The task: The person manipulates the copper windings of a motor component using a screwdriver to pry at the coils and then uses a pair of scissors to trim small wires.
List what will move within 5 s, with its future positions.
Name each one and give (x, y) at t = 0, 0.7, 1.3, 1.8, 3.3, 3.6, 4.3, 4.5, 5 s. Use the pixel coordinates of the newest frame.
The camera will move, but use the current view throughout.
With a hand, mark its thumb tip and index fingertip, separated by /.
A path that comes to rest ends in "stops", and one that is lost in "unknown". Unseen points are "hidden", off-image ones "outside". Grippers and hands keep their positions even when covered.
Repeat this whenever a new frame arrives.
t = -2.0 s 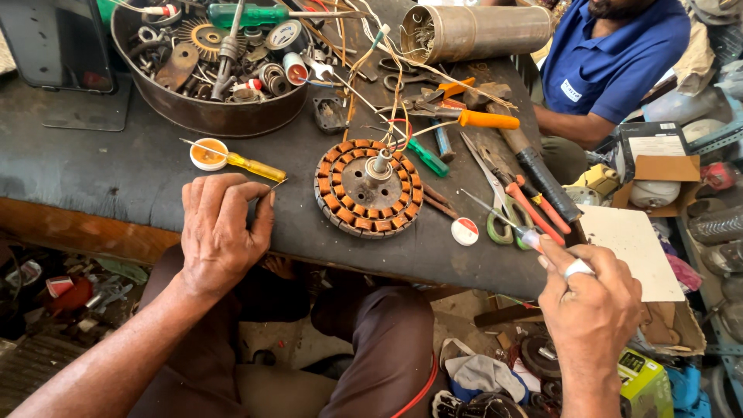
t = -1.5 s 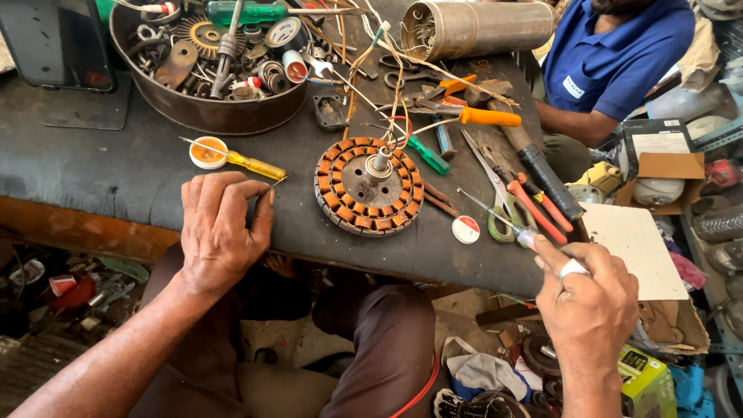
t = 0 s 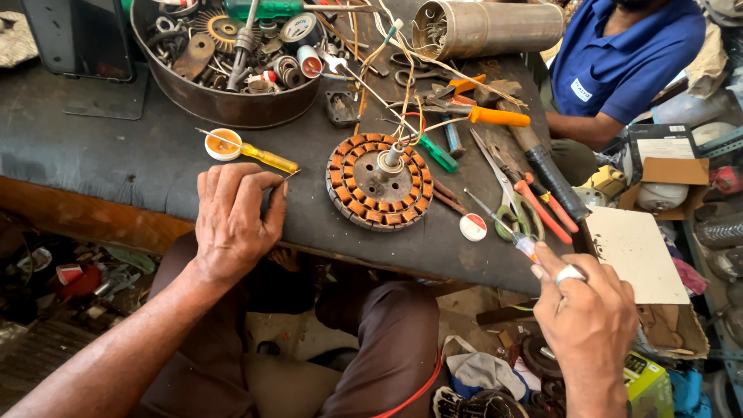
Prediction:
soldering iron with indicator light: (522, 243) (527, 246) (531, 243) (528, 242) (492, 297) (481, 305) (474, 301) (472, 300) (468, 298)
round motor stator with copper windings: (380, 181) (380, 181) (380, 181) (380, 181) (379, 180) (382, 177) (438, 230) (453, 254) (367, 179)
short thin piece of solder wire: (291, 174) (292, 174) (292, 175) (293, 175) (360, 227) (357, 224) hidden hidden hidden
left hand: (284, 186)/(275, 177) (284, 187)/(276, 179) (283, 188)/(276, 177) (285, 188)/(279, 180) (380, 225)/(378, 213) (373, 228)/(368, 217) (427, 256)/(423, 240) (429, 272)/(423, 271) (366, 228)/(366, 223)
right hand: (546, 278)/(541, 250) (555, 271)/(553, 249) (557, 271)/(554, 247) (560, 273)/(547, 246) (507, 325)/(518, 307) (499, 333)/(510, 317) unknown

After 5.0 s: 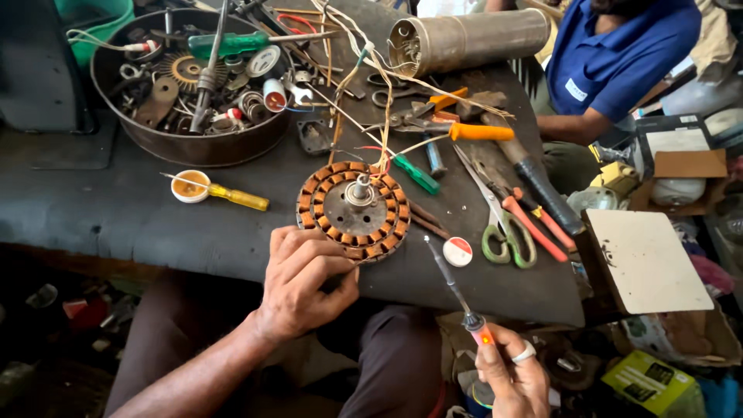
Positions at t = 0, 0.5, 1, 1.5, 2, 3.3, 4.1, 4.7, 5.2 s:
soldering iron with indicator light: (476, 325) (477, 327) (465, 333) (460, 332) (457, 331) (459, 327) (455, 329) (457, 327) (453, 332)
right hand: (482, 350)/(478, 331) (486, 351)/(485, 331) (478, 360)/(487, 339) (480, 359)/(481, 342) (476, 361)/(476, 340) (483, 352)/(478, 337) (476, 356)/(475, 332) (490, 363)/(474, 347) (475, 368)/(473, 339)

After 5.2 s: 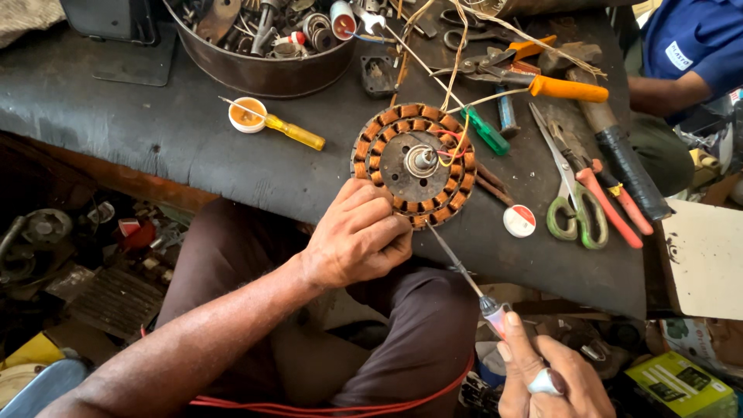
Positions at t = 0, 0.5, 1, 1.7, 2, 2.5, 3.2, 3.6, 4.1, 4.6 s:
soldering iron with indicator light: (492, 311) (504, 309) (497, 310) (495, 311) (492, 311) (491, 313) (499, 309) (502, 306) (521, 303) (510, 303)
right hand: (510, 351)/(515, 322) (518, 342)/(527, 314) (516, 340)/(522, 312) (511, 340)/(517, 311) (506, 349)/(518, 315) (506, 357)/(512, 323) (538, 369)/(523, 319) (550, 370)/(529, 319) (551, 355)/(542, 318) (545, 363)/(535, 319)

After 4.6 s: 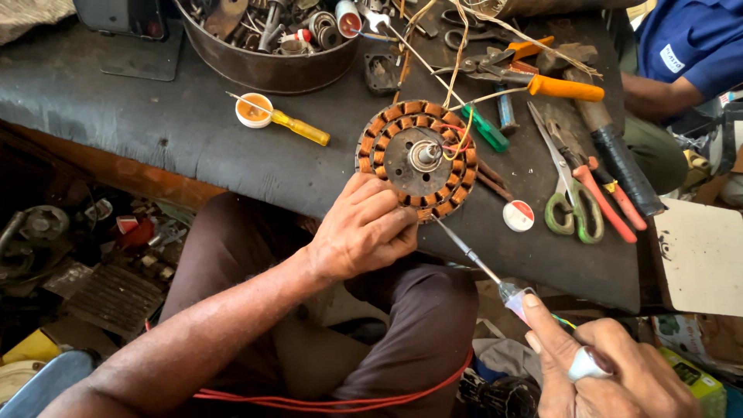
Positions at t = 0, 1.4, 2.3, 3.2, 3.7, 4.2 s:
soldering iron with indicator light: (511, 295) (506, 294) (493, 301) (496, 300) (494, 299) (511, 295)
right hand: (545, 353)/(535, 309) (539, 348)/(525, 308) (541, 365)/(514, 318) (530, 360)/(521, 311) (526, 358)/(517, 307) (540, 351)/(533, 309)

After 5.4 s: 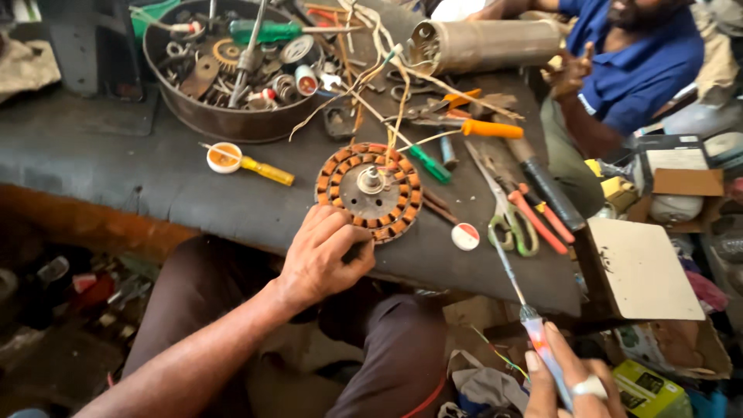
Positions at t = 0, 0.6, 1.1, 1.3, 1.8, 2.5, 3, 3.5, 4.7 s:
soldering iron with indicator light: (532, 322) (528, 255) (512, 250) (517, 250) (522, 247) (530, 246) (530, 248) (529, 249) (535, 242)
right hand: (535, 355)/(552, 329) (538, 278)/(538, 252) (526, 275)/(526, 249) (529, 275)/(528, 249) (534, 273)/(534, 246) (542, 268)/(543, 243) (542, 271)/(543, 245) (542, 273)/(542, 246) (553, 268)/(542, 241)

